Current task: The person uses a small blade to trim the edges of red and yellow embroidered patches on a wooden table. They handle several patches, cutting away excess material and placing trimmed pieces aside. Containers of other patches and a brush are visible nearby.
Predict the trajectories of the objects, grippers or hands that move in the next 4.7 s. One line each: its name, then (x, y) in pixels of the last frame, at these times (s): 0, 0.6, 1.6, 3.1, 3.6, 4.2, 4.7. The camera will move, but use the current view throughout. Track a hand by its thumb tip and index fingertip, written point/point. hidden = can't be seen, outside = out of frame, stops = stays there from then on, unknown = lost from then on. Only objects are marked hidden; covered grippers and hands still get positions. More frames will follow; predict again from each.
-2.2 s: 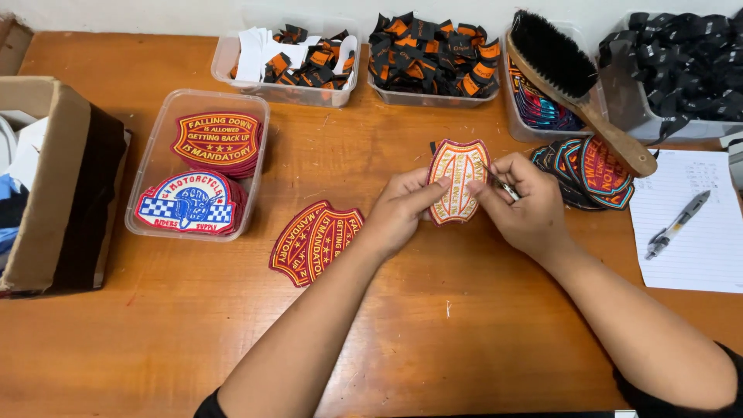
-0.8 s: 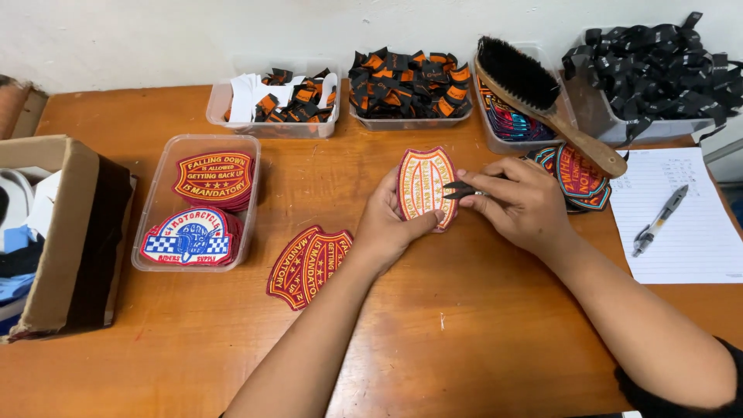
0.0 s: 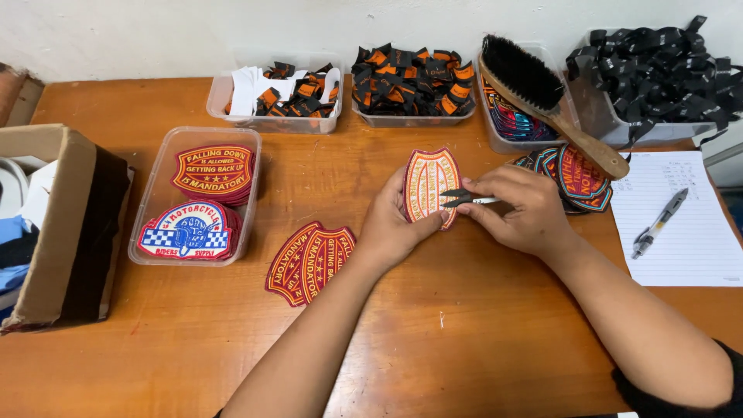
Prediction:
small black-bladed thread snips: (468, 199) (466, 196) (466, 209) (464, 212) (463, 213) (463, 216) (488, 184)
left hand: (450, 213)/(433, 167) (449, 209)/(433, 169) (438, 194)/(432, 177) (439, 199)/(432, 185) (441, 201)/(434, 187) (439, 199)/(432, 186) (426, 179)/(437, 196)
right hand: (458, 201)/(462, 188) (460, 199)/(467, 196) (457, 209)/(465, 205) (457, 214)/(462, 210) (457, 214)/(463, 216) (457, 217)/(466, 221) (449, 209)/(478, 172)

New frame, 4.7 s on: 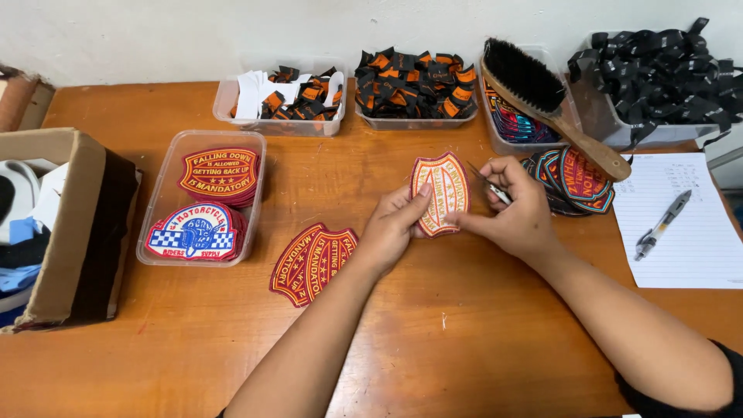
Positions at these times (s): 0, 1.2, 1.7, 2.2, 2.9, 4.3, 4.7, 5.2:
red-edged embroidered patch with pale backing: (439, 194) (444, 199) (454, 216) (454, 219) (437, 211) stops
small black-bladed thread snips: (493, 188) (495, 197) (503, 205) (506, 198) (469, 195) (460, 196) stops
left hand: (431, 184)/(442, 201) (440, 192)/(447, 207) (453, 212)/(451, 227) (455, 220)/(445, 236) (442, 203)/(438, 184) stops
right hand: (454, 214)/(483, 176) (473, 188)/(472, 196) (458, 207)/(472, 187) (466, 200)/(473, 190) (456, 198)/(461, 181) (459, 200)/(455, 191) stops

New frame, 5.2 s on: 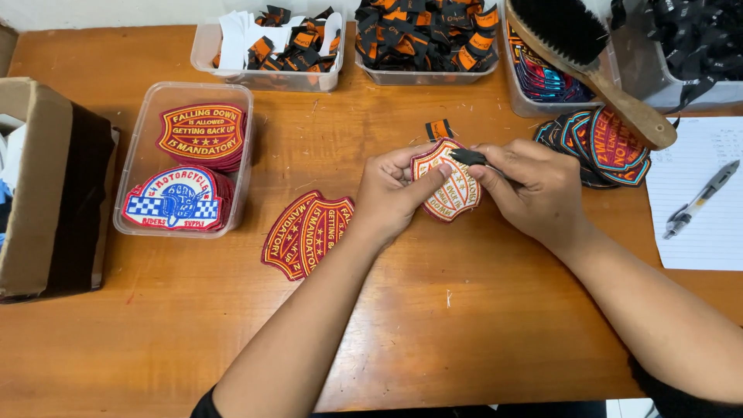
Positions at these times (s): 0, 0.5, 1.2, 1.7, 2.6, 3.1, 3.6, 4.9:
red-edged embroidered patch with pale backing: (446, 180) (446, 181) (447, 182) (447, 182) (449, 182) (447, 183) (449, 185) (447, 196)
left hand: (453, 169)/(447, 144) (458, 171)/(454, 146) (455, 170)/(453, 148) (456, 170)/(453, 148) (458, 171)/(455, 148) (459, 171)/(456, 148) (460, 172)/(458, 153) (460, 183)/(459, 168)

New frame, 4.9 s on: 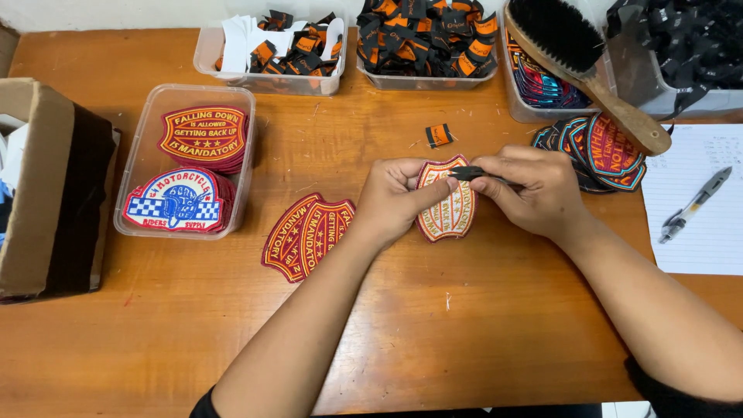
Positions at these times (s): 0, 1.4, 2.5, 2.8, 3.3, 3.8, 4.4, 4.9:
red-edged embroidered patch with pale backing: (446, 199) (448, 199) (448, 201) (449, 199) (450, 198) (443, 194) (440, 187) (437, 179)
small black-bladed thread snips: (476, 174) (486, 164) (477, 174) (480, 172) (477, 174) (495, 173) (486, 169) (483, 174)
left hand: (459, 185)/(459, 171) (461, 184)/(462, 176) (462, 186)/(463, 177) (463, 184)/(464, 176) (462, 186)/(463, 174) (429, 152)/(445, 175) (434, 155)/(448, 148) (412, 142)/(435, 138)
right hand: (474, 176)/(470, 168) (483, 165)/(478, 161) (476, 174)/(478, 171) (479, 173)/(477, 172) (477, 174)/(476, 172) (456, 199)/(473, 171) (457, 178)/(469, 167) (458, 188)/(463, 152)

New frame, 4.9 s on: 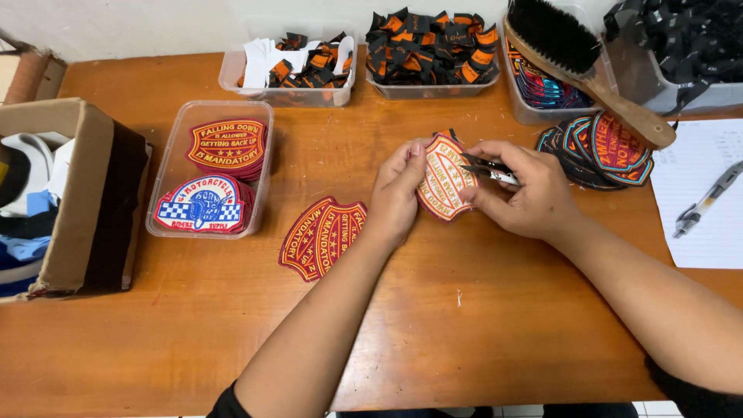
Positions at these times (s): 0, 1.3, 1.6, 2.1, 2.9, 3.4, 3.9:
red-edged embroidered patch with pale backing: (445, 176) (431, 177) (432, 177) (445, 180) (447, 172) (455, 173) (463, 160)
small black-bladed thread snips: (489, 170) (451, 176) (452, 184) (482, 162) (495, 146) (499, 175) (511, 171)
left hand: (419, 142)/(442, 138) (422, 169)/(436, 163) (431, 155)/(435, 174) (438, 155)/(448, 177) (440, 148)/(457, 150) (426, 153)/(452, 155) (461, 166)/(478, 163)
right hand: (465, 184)/(468, 149) (455, 188)/(447, 142) (458, 192)/(451, 148) (475, 163)/(463, 131) (486, 153)/(476, 155) (460, 179)/(475, 182) (487, 173)/(492, 188)

